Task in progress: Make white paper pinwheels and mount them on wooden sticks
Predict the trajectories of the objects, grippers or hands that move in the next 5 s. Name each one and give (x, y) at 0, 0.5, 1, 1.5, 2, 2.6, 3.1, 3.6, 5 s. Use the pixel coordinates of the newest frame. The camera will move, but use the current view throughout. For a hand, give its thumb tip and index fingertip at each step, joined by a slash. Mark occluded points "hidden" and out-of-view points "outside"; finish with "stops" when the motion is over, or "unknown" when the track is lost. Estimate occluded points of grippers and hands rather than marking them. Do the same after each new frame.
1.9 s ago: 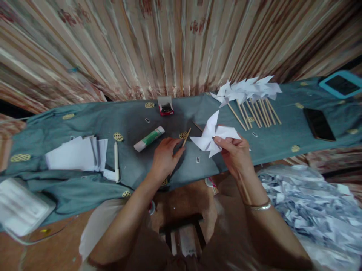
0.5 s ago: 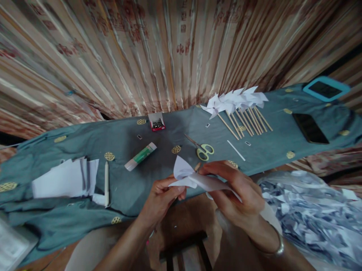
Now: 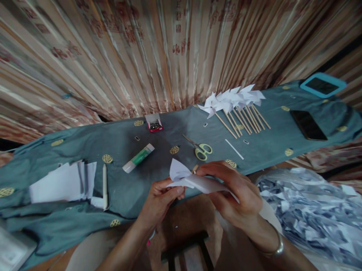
white paper pinwheel: (191, 178) (190, 178) (191, 178) (191, 177) (190, 177) (194, 161) (177, 170) (165, 187) (166, 188)
wooden stick: (187, 180) (186, 180) (187, 180) (187, 180) (186, 181) (179, 187) (167, 215) (161, 241) (167, 240)
left hand: (185, 188)/(183, 196) (186, 189)/(183, 189) (185, 189)/(182, 190) (185, 189)/(183, 191) (186, 189)/(184, 192) (185, 185)/(183, 186) (176, 199)/(174, 189) (166, 226)/(164, 212) (170, 223)/(168, 214)
right hand: (213, 184)/(199, 172) (212, 185)/(197, 174) (210, 184)/(199, 171) (210, 183)/(199, 172) (210, 184)/(199, 172) (195, 163)/(198, 155) (177, 173)/(179, 169) (163, 190)/(164, 182) (167, 190)/(166, 181)

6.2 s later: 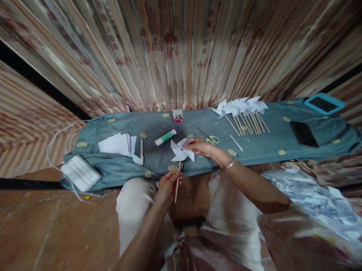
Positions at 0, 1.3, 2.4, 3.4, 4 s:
white paper pinwheel: (182, 149) (187, 121) (191, 123) (187, 120) (185, 119)
wooden stick: (178, 177) (181, 145) (182, 145) (181, 142) (181, 141)
left hand: (182, 171)/(179, 171) (186, 140)/(183, 140) (187, 141)/(185, 141) (185, 138)/(181, 138) (185, 137)/(182, 138)
right hand: (181, 149)/(182, 147) (194, 124)/(192, 128) (200, 121)/(202, 122) (195, 125)/(198, 128) (190, 129)/(192, 133)

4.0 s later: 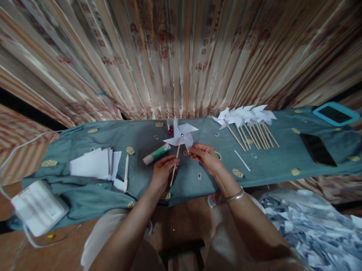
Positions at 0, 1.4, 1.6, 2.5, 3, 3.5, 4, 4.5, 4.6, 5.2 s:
white paper pinwheel: (182, 134) (184, 137) (190, 139) (189, 137) (188, 138) (187, 139) (185, 138) (186, 138) (189, 139) (192, 141)
wooden stick: (175, 162) (176, 165) (179, 167) (180, 164) (180, 166) (180, 166) (178, 164) (178, 167) (180, 167) (181, 168)
left hand: (180, 159)/(177, 157) (182, 161)/(179, 159) (185, 163)/(182, 161) (186, 162)/(181, 159) (185, 163)/(182, 161) (185, 163)/(182, 161) (182, 162)/(181, 160) (183, 163)/(181, 160) (185, 164)/(183, 162) (186, 165)/(184, 163)
right hand: (187, 149)/(190, 152) (208, 132)/(208, 135) (206, 131)/(203, 135) (198, 139)/(200, 141) (196, 143)/(198, 144) (193, 145)/(195, 146) (191, 145)/(193, 149) (208, 135)/(207, 140) (208, 133)/(206, 138) (201, 139)/(202, 144)

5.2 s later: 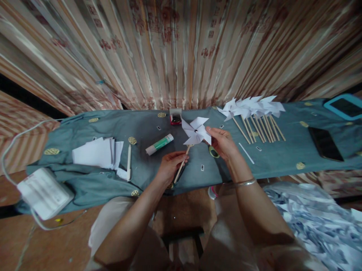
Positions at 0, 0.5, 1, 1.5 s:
white paper pinwheel: (196, 131) (193, 129) (191, 129) (188, 126)
right hand: (206, 129)/(207, 134) (202, 131)/(204, 136) (198, 134)/(199, 139) (200, 135)/(198, 142)

